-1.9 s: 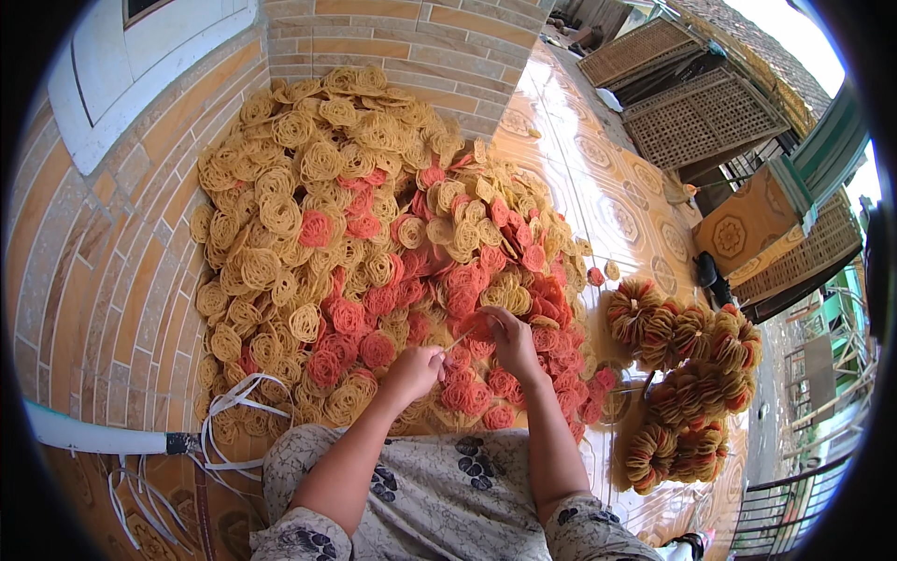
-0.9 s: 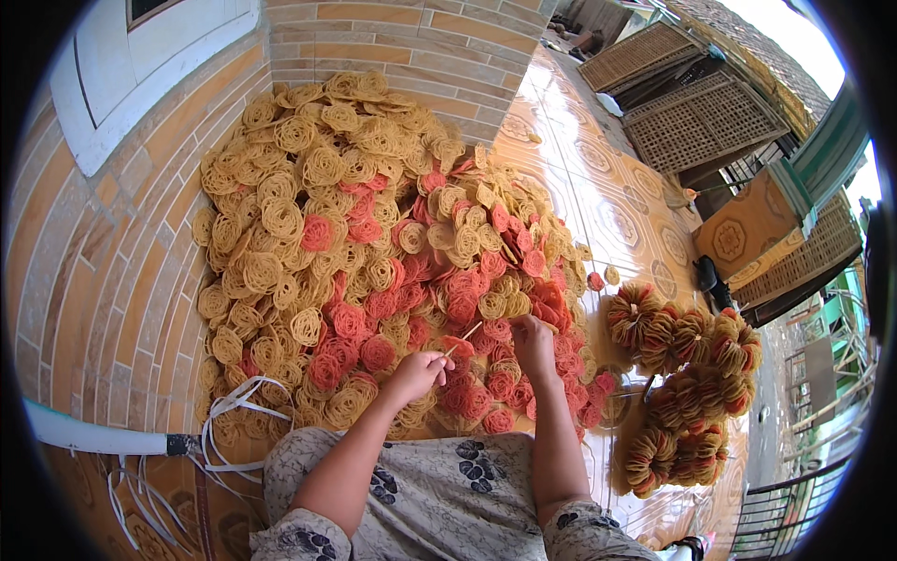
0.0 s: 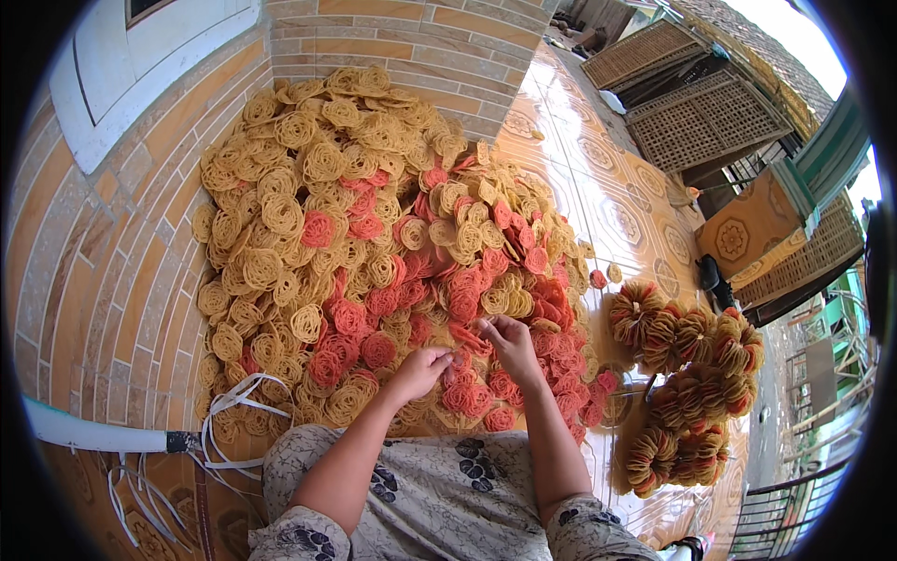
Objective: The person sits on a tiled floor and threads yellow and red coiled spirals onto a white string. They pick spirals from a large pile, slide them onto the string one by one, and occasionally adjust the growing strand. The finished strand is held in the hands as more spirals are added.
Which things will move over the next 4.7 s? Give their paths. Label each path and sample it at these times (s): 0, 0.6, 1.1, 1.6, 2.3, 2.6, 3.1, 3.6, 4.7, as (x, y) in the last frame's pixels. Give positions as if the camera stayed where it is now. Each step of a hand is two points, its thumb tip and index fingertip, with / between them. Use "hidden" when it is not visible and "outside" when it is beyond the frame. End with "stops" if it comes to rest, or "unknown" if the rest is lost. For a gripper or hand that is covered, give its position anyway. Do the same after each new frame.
wooden needle with white string: (467, 341) (448, 346) (482, 323) (476, 325) (438, 309) (455, 333) (456, 335) (459, 323) (459, 339)
yellow spiral: hidden hidden hidden hidden (458, 331) (477, 310) (479, 307) (442, 340) (451, 346)
left hand: (452, 359)/(458, 360) (438, 367)/(437, 361) (465, 356)/(461, 314) (458, 351)/(453, 350) (424, 334)/(426, 348) (440, 350)/(437, 362) (441, 353)/(440, 364) (437, 350)/(441, 358) (450, 355)/(454, 357)
right hand: (483, 318)/(482, 322) (464, 326)/(466, 326) (503, 305)/(494, 311) (489, 307)/(482, 315) (465, 341)/(475, 327) (481, 318)/(488, 318) (481, 317)/(491, 316) (487, 328)/(486, 318) (505, 316)/(519, 300)

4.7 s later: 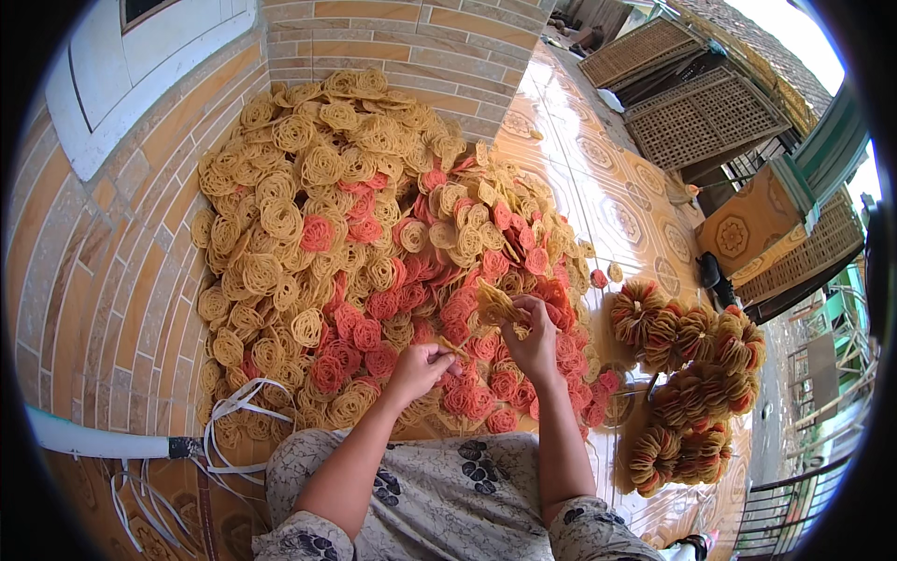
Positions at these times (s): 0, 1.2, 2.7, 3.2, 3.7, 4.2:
bunch of yellow spirals: (500, 306) (487, 309) (505, 303) (494, 309) (493, 306) (471, 325)
right hand: (506, 317)/(520, 301) (500, 313)/(511, 290) (514, 322)/(525, 284) (517, 313)/(529, 285) (509, 311)/(524, 285) (517, 307)/(520, 289)

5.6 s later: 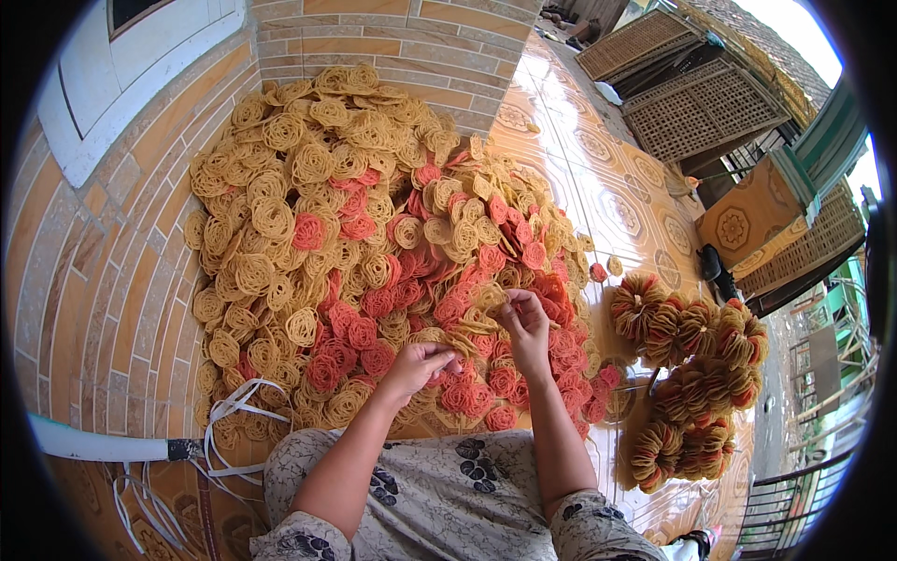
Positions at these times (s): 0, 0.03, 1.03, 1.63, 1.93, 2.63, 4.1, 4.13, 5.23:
wooden needle with white string: (468, 330) (468, 330) (457, 337) (475, 324) (471, 321) (456, 335) (486, 321) (482, 321) (455, 340)
bunch of yellow spirals: (467, 328) (467, 328) (457, 334) (456, 336) (458, 333) (449, 353) (465, 343) (463, 345) hidden
left hand: (452, 354)/(460, 353) (452, 354)/(460, 353) (442, 355)/(440, 354) (444, 355)/(442, 352) (446, 352)/(444, 350) (461, 348)/(465, 331) (475, 359)/(462, 330) (478, 359)/(462, 329) (419, 328)/(426, 331)
right hand: (503, 307)/(502, 297) (502, 309)/(500, 298) (485, 335)/(484, 326) (506, 308)/(507, 301) (506, 304)/(502, 304) (469, 339)/(474, 334) (496, 301)/(488, 301) (495, 302)/(487, 303) (466, 341)/(477, 325)

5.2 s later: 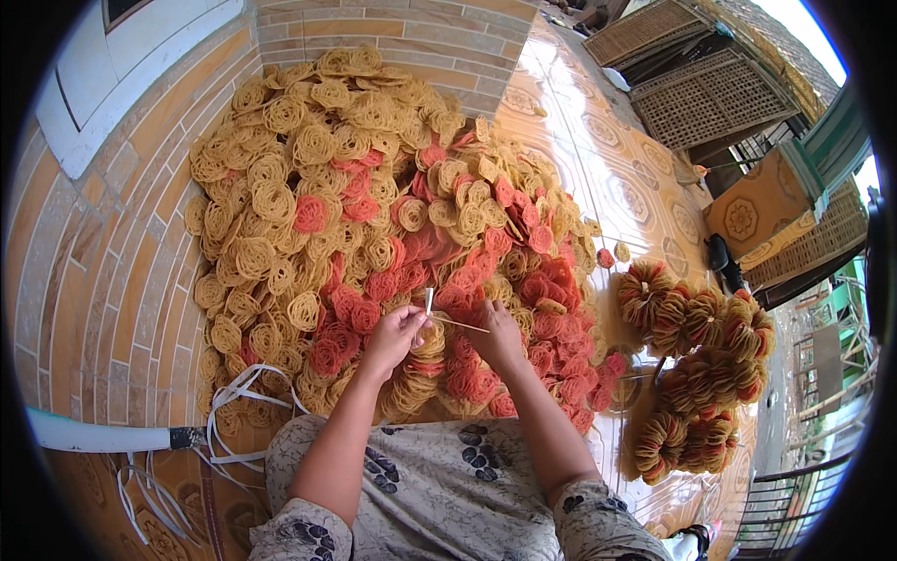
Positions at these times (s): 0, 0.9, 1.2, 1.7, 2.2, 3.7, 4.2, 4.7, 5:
wooden needle with white string: (460, 324) (467, 304) (460, 324) (462, 298) (467, 322) (449, 325) (414, 291) (453, 327) (452, 324)
strand of threaded spirals: (425, 356) (427, 363) (426, 369) (423, 373) (421, 384) (432, 392) stops
red spiral: hidden (497, 282) (476, 317) (445, 321) (443, 340) (426, 357) (424, 332) hidden hidden
red spiral: hidden hidden hidden hidden (485, 328) (431, 352) (427, 326) hidden hidden
small bunch of yellow spirals: hidden hidden hidden hidden hidden hidden (453, 322) (461, 303) (462, 298)
left hand: (423, 312)/(431, 315) (444, 328)/(441, 332) (445, 334)/(441, 336) (443, 330)/(439, 330) (437, 342)/(435, 339) (432, 342)/(431, 344) (422, 317)/(428, 323) (446, 349)/(445, 351) (446, 343)/(444, 344)
right hand: (471, 325)/(482, 309) (497, 292)/(503, 294) (485, 314)/(490, 306) (494, 329)/(504, 311) (492, 334)/(501, 323) (452, 305)/(452, 307) (450, 326)/(458, 313) (464, 315)/(459, 293) (473, 304)/(465, 290)

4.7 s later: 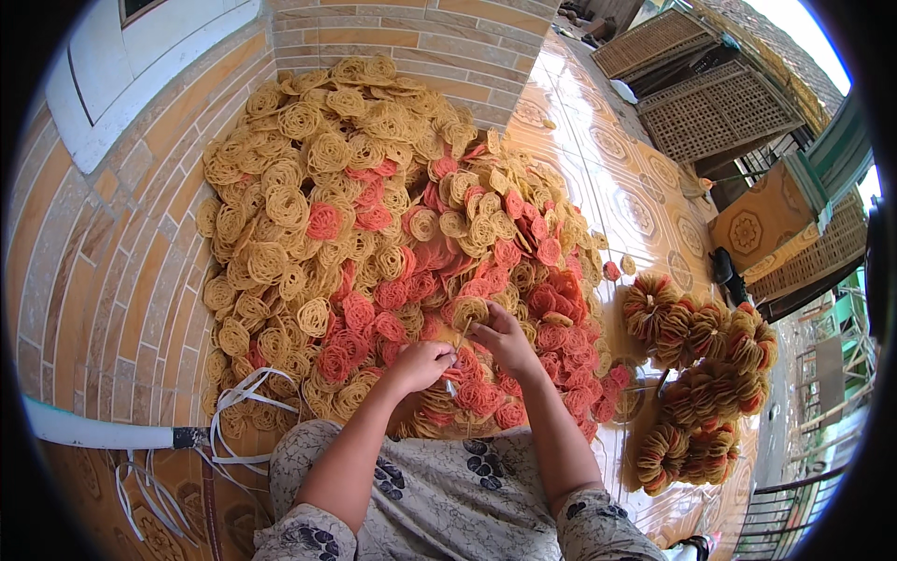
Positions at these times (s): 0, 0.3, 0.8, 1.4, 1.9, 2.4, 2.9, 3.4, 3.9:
wooden needle with white string: (461, 337) (460, 334) (460, 333) (468, 326) (490, 316) (458, 338) (450, 349) (452, 322) (475, 323)
small bunch of yellow spirals: (469, 313) (471, 309) (470, 312) (462, 339) hidden hidden hidden hidden hidden
bunch of yellow spirals: hidden hidden hidden hidden hidden (495, 321) (493, 320) (491, 317) (497, 300)
left hand: (453, 358)/(452, 361) (454, 352)/(451, 353) (452, 352)/(450, 352) (448, 319)/(447, 309) (470, 349)/(470, 349) (446, 337)/(435, 309) (430, 345)/(434, 340) (439, 338)/(441, 337) (459, 347)/(464, 346)
right hand: (472, 325)/(468, 304) (482, 315)/(474, 300) (480, 316)/(472, 303) (469, 328)/(473, 319) (506, 298)/(501, 294) (499, 324)/(513, 310) (487, 324)/(505, 307) (486, 326)/(502, 305) (498, 314)/(499, 282)

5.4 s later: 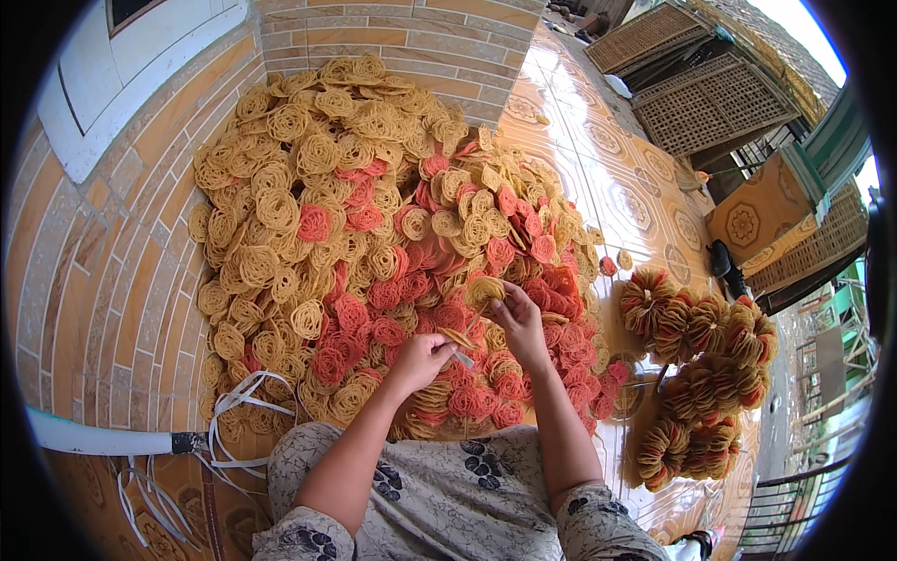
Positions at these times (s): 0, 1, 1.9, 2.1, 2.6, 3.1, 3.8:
bunch of yellow spirals: (485, 293) (463, 312) (458, 333) stops
yellow spiral: hidden hidden hidden (497, 306) (490, 301) (472, 329) (476, 328)
right hand: (495, 299)/(491, 282) (502, 297)/(489, 299) (499, 316)/(496, 307) (498, 312)/(495, 296) (509, 296)/(510, 300) (504, 326)/(515, 304) (511, 338)/(515, 331)

